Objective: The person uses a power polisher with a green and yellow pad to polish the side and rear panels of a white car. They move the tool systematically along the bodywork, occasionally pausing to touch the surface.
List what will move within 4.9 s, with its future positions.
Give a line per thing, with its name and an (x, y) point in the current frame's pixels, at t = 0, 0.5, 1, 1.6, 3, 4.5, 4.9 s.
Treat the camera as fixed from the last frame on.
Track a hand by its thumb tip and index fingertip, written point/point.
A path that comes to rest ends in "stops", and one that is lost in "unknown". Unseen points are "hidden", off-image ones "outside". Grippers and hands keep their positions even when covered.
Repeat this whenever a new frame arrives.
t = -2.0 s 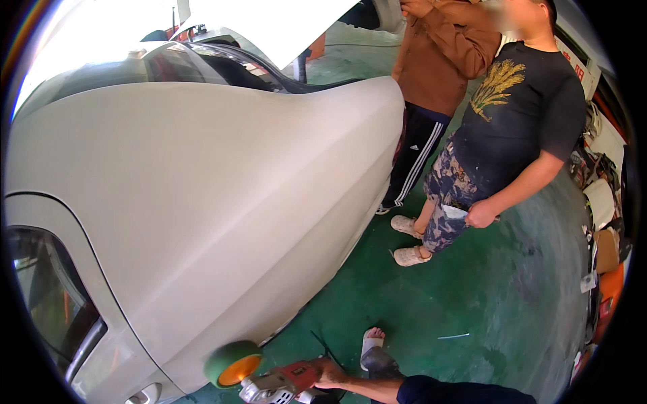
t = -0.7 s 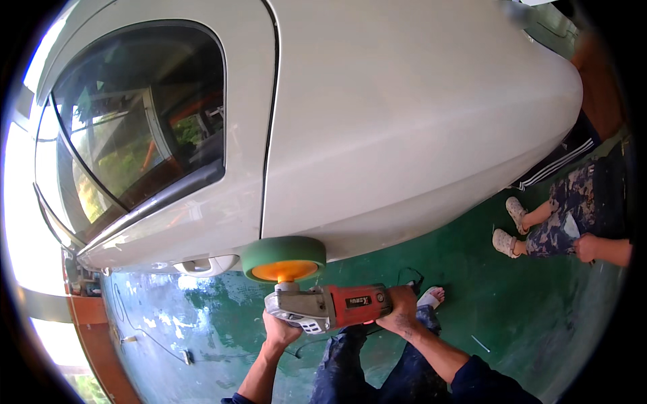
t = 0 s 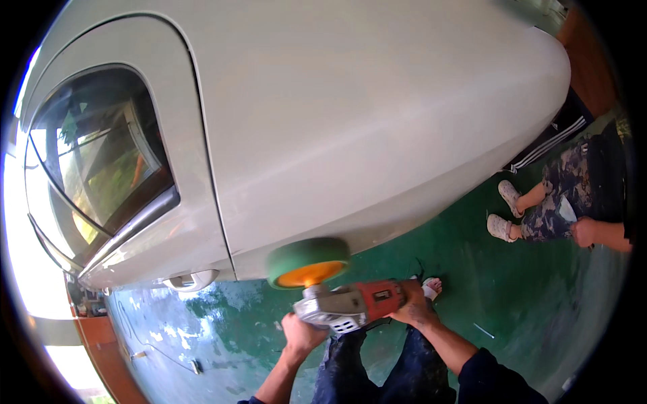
red power polisher with green and yellow pad: (339, 303) (360, 294) (392, 277) (355, 286) (482, 199) (526, 177) (471, 212)
left hand: (327, 319)/(321, 310) (354, 313)/(345, 305) (379, 303)/(366, 298) (358, 308)/(356, 288) (491, 248)/(481, 243) (540, 197)/(536, 204) (493, 247)/(493, 244)
right hand: (379, 309)/(385, 294) (399, 301)/(404, 281) (414, 274)/(399, 265) (401, 288)/(410, 275) (465, 249)/(469, 234) (474, 239)/(477, 221) (437, 265)/(442, 241)

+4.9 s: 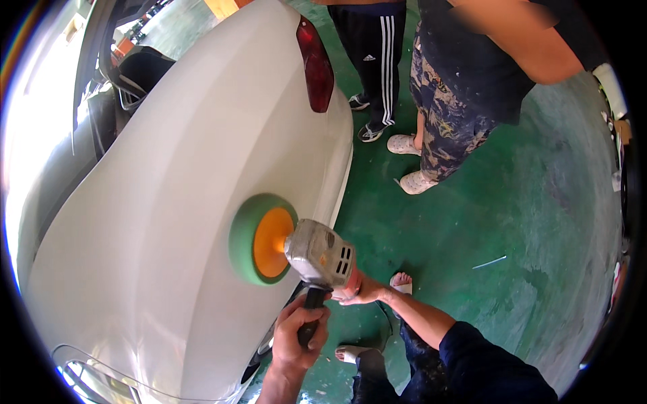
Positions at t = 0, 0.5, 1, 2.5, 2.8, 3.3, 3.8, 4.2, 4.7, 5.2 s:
red power polisher with green and yellow pad: (315, 255) (370, 103) (326, 252) (293, 319) (261, 368) (295, 336) (301, 355) hidden hidden hidden
left hand: (314, 308)/(327, 294) (373, 117)/(375, 127) (317, 306)/(327, 301) (282, 394)/(282, 378) outside/(255, 403) (295, 374)/(294, 369) outside outside outside (423, 384)/(411, 374)
right hand: (341, 303)/(334, 278) (389, 213)/(384, 201) (339, 317)/(332, 291) (332, 325)/(326, 312) (310, 349)/(301, 340) (336, 325)/(327, 315) (351, 339)/(342, 327) (380, 389)/(380, 385) (430, 350)/(424, 341) (437, 351)/(431, 340)

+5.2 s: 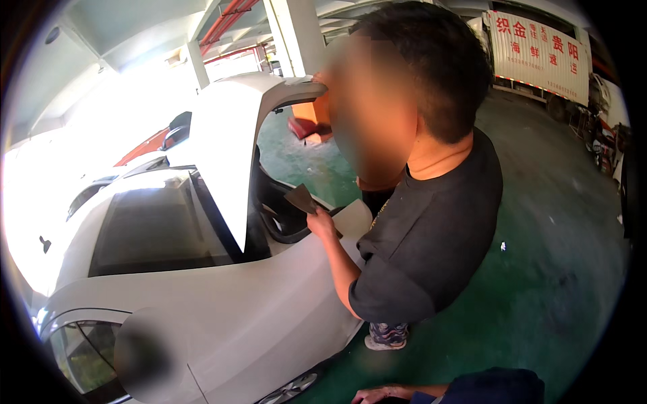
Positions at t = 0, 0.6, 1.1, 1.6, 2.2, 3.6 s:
left hand: (327, 396)/(324, 390) outside outside outside outside/(298, 402) outside

